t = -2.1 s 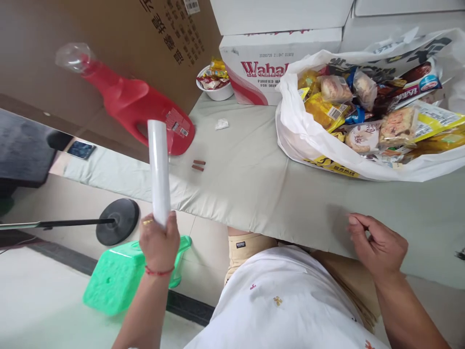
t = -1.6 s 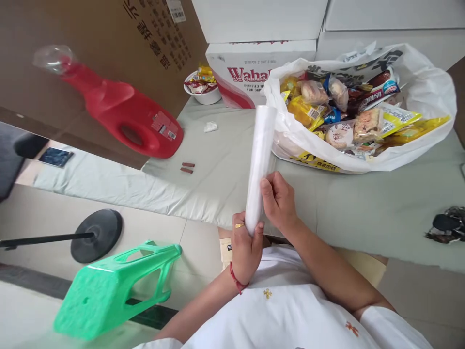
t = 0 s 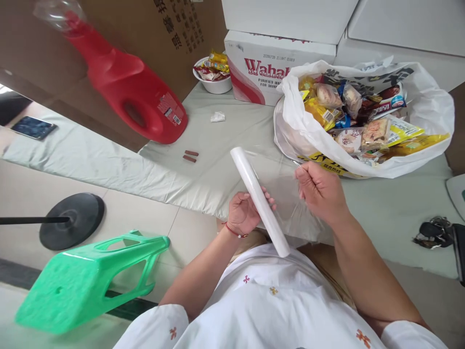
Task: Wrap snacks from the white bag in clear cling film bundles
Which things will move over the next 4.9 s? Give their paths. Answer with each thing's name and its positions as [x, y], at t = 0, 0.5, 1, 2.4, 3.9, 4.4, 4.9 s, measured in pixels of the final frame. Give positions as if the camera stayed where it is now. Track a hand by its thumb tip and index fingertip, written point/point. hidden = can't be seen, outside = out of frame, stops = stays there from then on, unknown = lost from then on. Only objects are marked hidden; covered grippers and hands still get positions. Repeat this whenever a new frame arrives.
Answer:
cling film roll: [260, 202] [261, 208] [258, 213] [251, 207] hidden [162, 185] [159, 184]
clear cling film sheet: [289, 202] [304, 207] [317, 214] hidden [282, 227] [292, 215] [298, 210]
left hand: [255, 190]/[265, 190] [262, 186]/[268, 193] [268, 192]/[263, 193] [255, 176]/[257, 188] unknown
right hand: [294, 170]/[295, 184] [334, 176]/[327, 187] [385, 186]/[375, 192] unknown

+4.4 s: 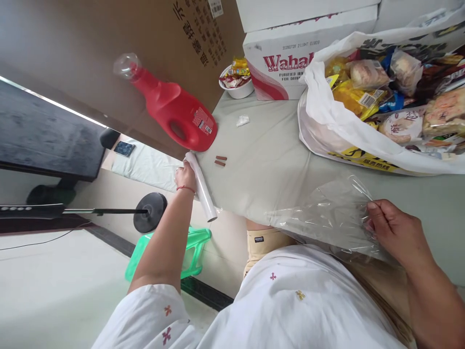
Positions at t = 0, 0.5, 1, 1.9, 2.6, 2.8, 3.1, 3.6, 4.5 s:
clear cling film sheet: [323, 218] [331, 213] [339, 211] [356, 214] [355, 209] [350, 207] [350, 206] [356, 209] [344, 209]
left hand: [187, 157]/[196, 165] [174, 181]/[177, 180] [308, 176]/[305, 174] [302, 170]/[297, 177] [303, 165]/[295, 172] [299, 165]/[292, 171] [295, 168]/[297, 167] [325, 184]/[322, 167] [325, 186]/[322, 166]
right hand: [367, 207]/[367, 215] [381, 200]/[381, 206] [366, 185]/[363, 194] [404, 180]/[402, 182] [313, 236]/[305, 233] [319, 240]/[311, 239] [307, 244]/[306, 235] [322, 265]/[316, 260] [422, 123]/[418, 107]

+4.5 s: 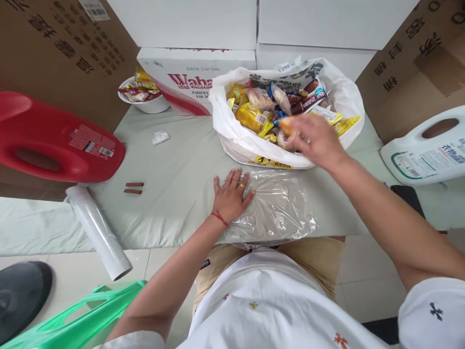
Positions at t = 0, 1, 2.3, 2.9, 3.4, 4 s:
clear-wrapped pastry snack: [299, 129] [323, 153] [262, 198] stops
yellow and white snack packet: [326, 115] [326, 115] [326, 115] [314, 117] [300, 189] [276, 195]
left hand: [253, 191]/[250, 174] [251, 189]/[250, 174] [240, 183]/[241, 171] stops
right hand: [292, 135]/[290, 124] [303, 171]/[303, 152] [286, 194]/[288, 190] [300, 123]/[319, 121] [302, 206]/[300, 194] [281, 208]/[280, 194]

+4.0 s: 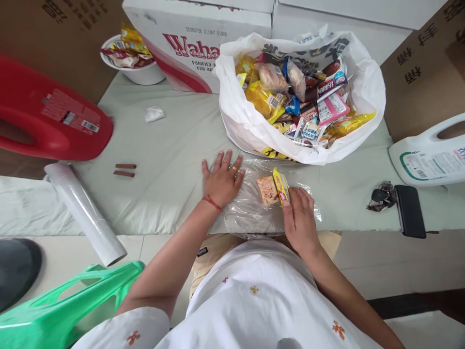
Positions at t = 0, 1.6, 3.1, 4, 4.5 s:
clear cling film sheet: [267, 202] [286, 203] [282, 207] [282, 203] [290, 202]
yellow and white snack packet: [281, 187] [288, 195] [288, 195] [288, 195] [386, 190]
left hand: [243, 171]/[242, 156] [256, 154]/[250, 152] [289, 183]/[282, 186] [278, 181]/[281, 183] [276, 183]/[280, 180]
right hand: [287, 202]/[285, 186] [289, 229]/[287, 228] [300, 183]/[301, 187] [297, 207]/[304, 187] [373, 198]/[397, 176]

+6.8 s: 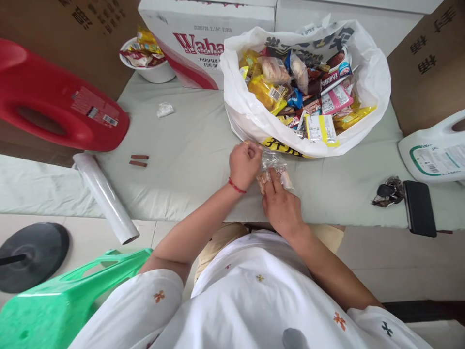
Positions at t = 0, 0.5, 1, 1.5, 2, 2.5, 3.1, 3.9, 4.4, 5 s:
cling film roll: [106, 198] [106, 198] [106, 198] [106, 198] [106, 198] [106, 198] [106, 198] [106, 198] [106, 198] [86, 194]
clear cling film sheet: [274, 172] [271, 172] [279, 192] [278, 192] [265, 179] [272, 185] [264, 186] [401, 163] hidden hidden
clear-wrapped pastry snack: [275, 179] [270, 181] [278, 183] [278, 187] [262, 184] [266, 188] [263, 186] [401, 163] hidden hidden
left hand: [259, 149]/[259, 156] [249, 154]/[252, 151] [273, 194]/[281, 182] [273, 196]/[282, 186] [271, 193]/[263, 169] [271, 194]/[262, 171] [266, 186]/[266, 173] [237, 196]/[240, 200] [96, 227]/[91, 236] [122, 228]/[127, 237]
right hand: [268, 195]/[262, 179] [269, 201]/[262, 192] [317, 207]/[307, 197] [292, 218]/[281, 218] [272, 182]/[274, 185] [274, 170]/[280, 160] [262, 208]/[263, 183] [398, 154]/[420, 159] unknown

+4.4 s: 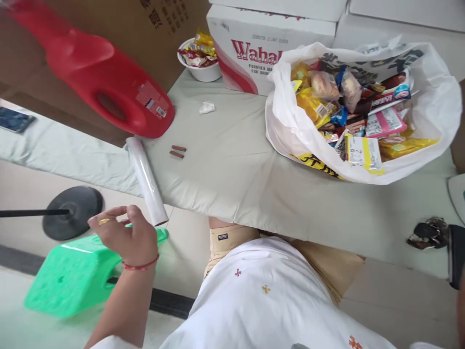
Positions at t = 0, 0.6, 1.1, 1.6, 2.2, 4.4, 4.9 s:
cling film roll: [147, 180] [135, 177] [242, 179] [247, 187] [236, 193] [249, 202] [243, 205]
left hand: [137, 207]/[132, 214] [157, 213]/[159, 220] [243, 219]/[243, 218] [243, 216]/[252, 217] [225, 207]/[244, 197] [255, 191]/[252, 188] [254, 182]/[245, 180]

